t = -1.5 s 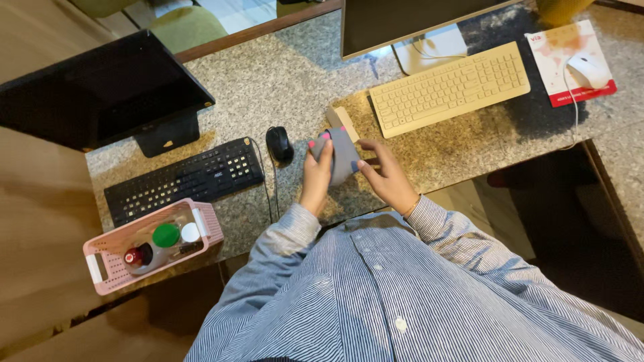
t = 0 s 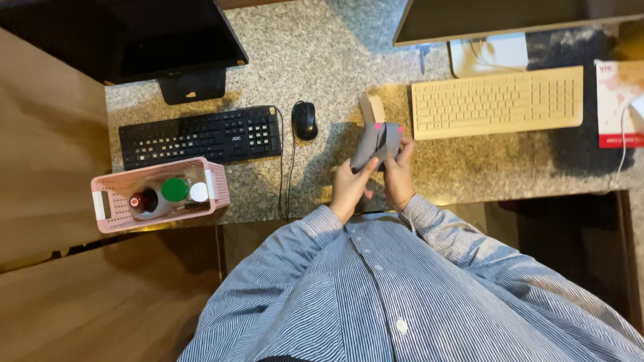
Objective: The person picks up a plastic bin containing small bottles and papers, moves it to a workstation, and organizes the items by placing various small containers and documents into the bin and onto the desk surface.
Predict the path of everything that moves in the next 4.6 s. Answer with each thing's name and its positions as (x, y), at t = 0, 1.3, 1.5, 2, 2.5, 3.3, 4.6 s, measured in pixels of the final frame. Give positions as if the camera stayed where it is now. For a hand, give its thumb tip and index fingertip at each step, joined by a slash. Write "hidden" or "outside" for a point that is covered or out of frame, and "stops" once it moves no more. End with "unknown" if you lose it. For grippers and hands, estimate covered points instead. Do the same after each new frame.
grey cloth with pink marks: (376, 145) (359, 172) (362, 169) (350, 135) (363, 129) stops
pink plastic basket holding small bottles: (159, 195) (159, 195) (159, 195) (159, 195) (159, 195) (184, 193) (599, 241)
left hand: (374, 159)/(372, 164) (359, 167)/(348, 157) (365, 165)/(349, 148) (347, 181)/(327, 169) (192, 236)/(182, 236) (140, 215)/(140, 214) (550, 186)/(554, 180)
right hand: (386, 148)/(395, 137) (368, 170)/(362, 159) (369, 159)/(365, 148) (351, 127)/(346, 113) (320, 135)/(314, 126) (241, 196)/(245, 181) (627, 298)/(619, 287)

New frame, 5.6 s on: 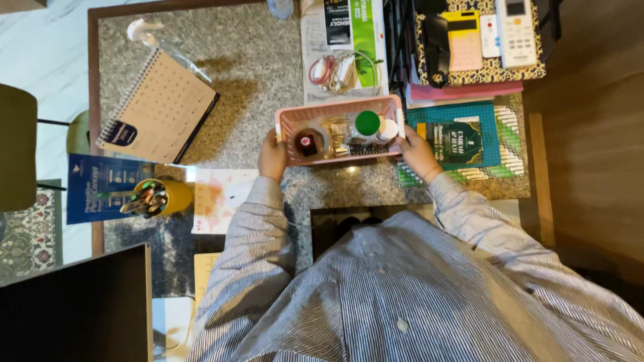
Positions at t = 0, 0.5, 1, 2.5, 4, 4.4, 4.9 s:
pink plastic basket holding small bottles: (340, 131) (352, 131) (352, 128) (355, 133) (352, 130) (349, 122) (345, 109)
clear spray bottle with white trigger: (166, 48) (166, 48) (166, 48) (166, 48) (194, 42) (271, 236) (354, 358)
left hand: (282, 144)/(279, 132) (293, 137)/(290, 129) (288, 145)/(287, 135) (141, 55)/(113, 29) (150, 16)/(148, 26) (243, 209)/(238, 215) (311, 356)/(314, 339)
right hand: (399, 140)/(398, 130) (409, 141)/(405, 132) (410, 135)/(408, 129) (409, 141)/(411, 130) (408, 138)/(410, 128) (407, 134)/(411, 129) (368, 243)/(359, 243)

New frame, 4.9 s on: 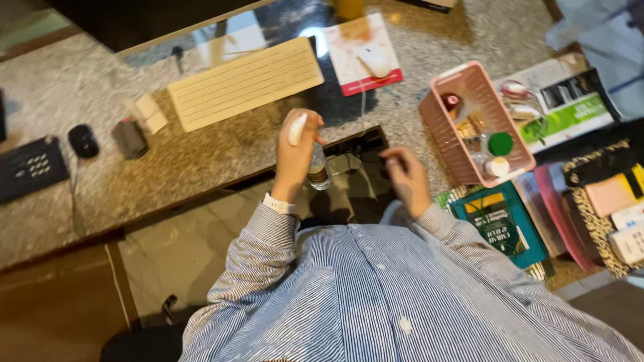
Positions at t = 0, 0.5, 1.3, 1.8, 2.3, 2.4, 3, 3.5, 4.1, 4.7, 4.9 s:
grey cloth with pink marks: (130, 139) (130, 139) (130, 139) (130, 139) (130, 139) (130, 139) (127, 131) (147, 149) (227, 157) (280, 166) (316, 161)
clear spray bottle with white trigger: (312, 159) (288, 169) (419, 144) (446, 156) (452, 158) stops
folded white paper: (148, 113) (148, 113) (148, 113) (148, 113) (148, 113) (148, 113) (148, 113) (148, 113) (160, 115) (214, 130) (242, 132)
left hand: (313, 111)/(318, 116) (298, 151)/(285, 148) (327, 173)/(329, 167) (353, 162)/(357, 160) (320, 164)/(326, 160) (294, 162)/(297, 157) (148, 138)/(108, 129) (152, 136)/(138, 133) (144, 104)/(125, 111) (190, 122)/(189, 111) (232, 121)/(243, 116)
right hand: (392, 162)/(388, 154) (282, 202)/(294, 150) (406, 144)/(441, 120) (438, 162)/(460, 137) (430, 179)/(447, 173) (396, 179)/(396, 172) (299, 162)/(299, 160) (256, 166)/(253, 161) (216, 154)/(231, 145) (283, 157)/(292, 155) (321, 152)/(328, 149)

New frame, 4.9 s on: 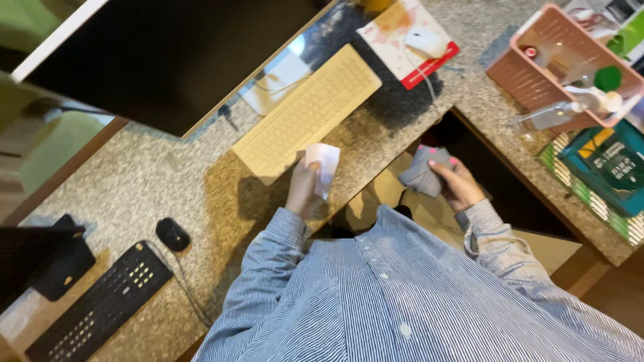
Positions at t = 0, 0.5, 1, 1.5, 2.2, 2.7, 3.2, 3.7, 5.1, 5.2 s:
grey cloth with pink marks: (427, 170) outside (597, 48) (563, 69) stops
folded white paper: (323, 168) (434, 125) (467, 87) (456, 79) (489, 60) (526, 45) (555, 50) outside outside outside
left hand: (318, 162)/(322, 152) (444, 113)/(442, 111) (481, 69)/(478, 63) (469, 60)/(466, 56) (503, 39)/(496, 33) (539, 26)/(529, 25) (567, 34)/(558, 39) (553, 36)/(555, 35) (543, 46)/(546, 46) (539, 46)/(543, 44)
right hand: (432, 160)/(431, 153) outside (615, 51)/(598, 34) (587, 71)/(565, 57) (593, 34)/(579, 18) (543, 44)/(539, 45) (578, 56)/(574, 55) outside outside outside

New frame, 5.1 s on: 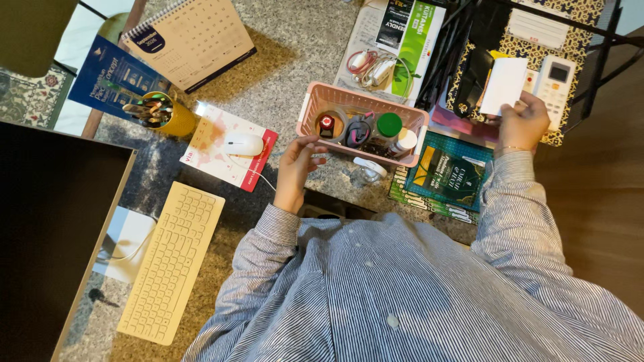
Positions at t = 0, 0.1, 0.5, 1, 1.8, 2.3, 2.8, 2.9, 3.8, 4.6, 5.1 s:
folded white paper: (504, 85) (522, 87) (483, 143) (484, 148) (523, 149) hidden hidden hidden (488, 132) (485, 134) (476, 137)
left hand: (310, 145)/(316, 139) (306, 147)/(312, 139) (307, 144)/(312, 135) (302, 142)/(308, 134) (301, 146)/(306, 138) (300, 144)/(305, 137) (299, 148)/(305, 140) (296, 149)/(302, 141) (286, 154)/(292, 145) (275, 154)/(281, 145) (283, 147)/(290, 138)
right hand: (507, 105)/(521, 92) (513, 110)/(526, 96) (489, 157)/(494, 143) (503, 156)/(506, 146) (533, 154)/(541, 151) (530, 135)/(535, 128) (493, 125)/(493, 122) (498, 121)/(502, 115) (479, 132)/(480, 133) (486, 135)/(484, 137) (474, 152)/(471, 150)

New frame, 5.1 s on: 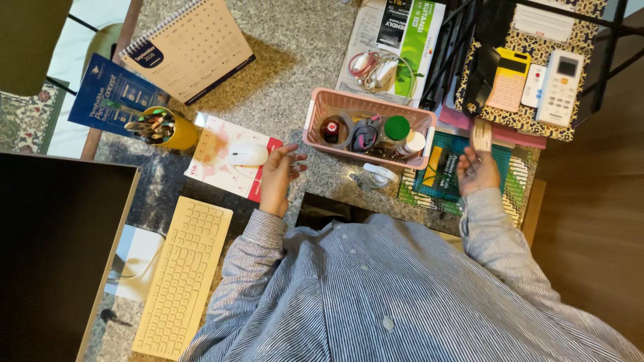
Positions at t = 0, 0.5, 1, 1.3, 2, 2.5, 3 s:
folded white paper: (482, 135) (502, 132) hidden hidden hidden hidden hidden
left hand: (290, 157)/(296, 147) (276, 160)/(281, 150) (277, 156)/(283, 147) (275, 160)/(280, 150) (275, 297)/(284, 287) outside outside
right hand: (480, 150)/(477, 147) (498, 137)/(494, 136) (493, 131)/(490, 131) (486, 129)/(477, 134) (325, 235)/(346, 248) outside outside

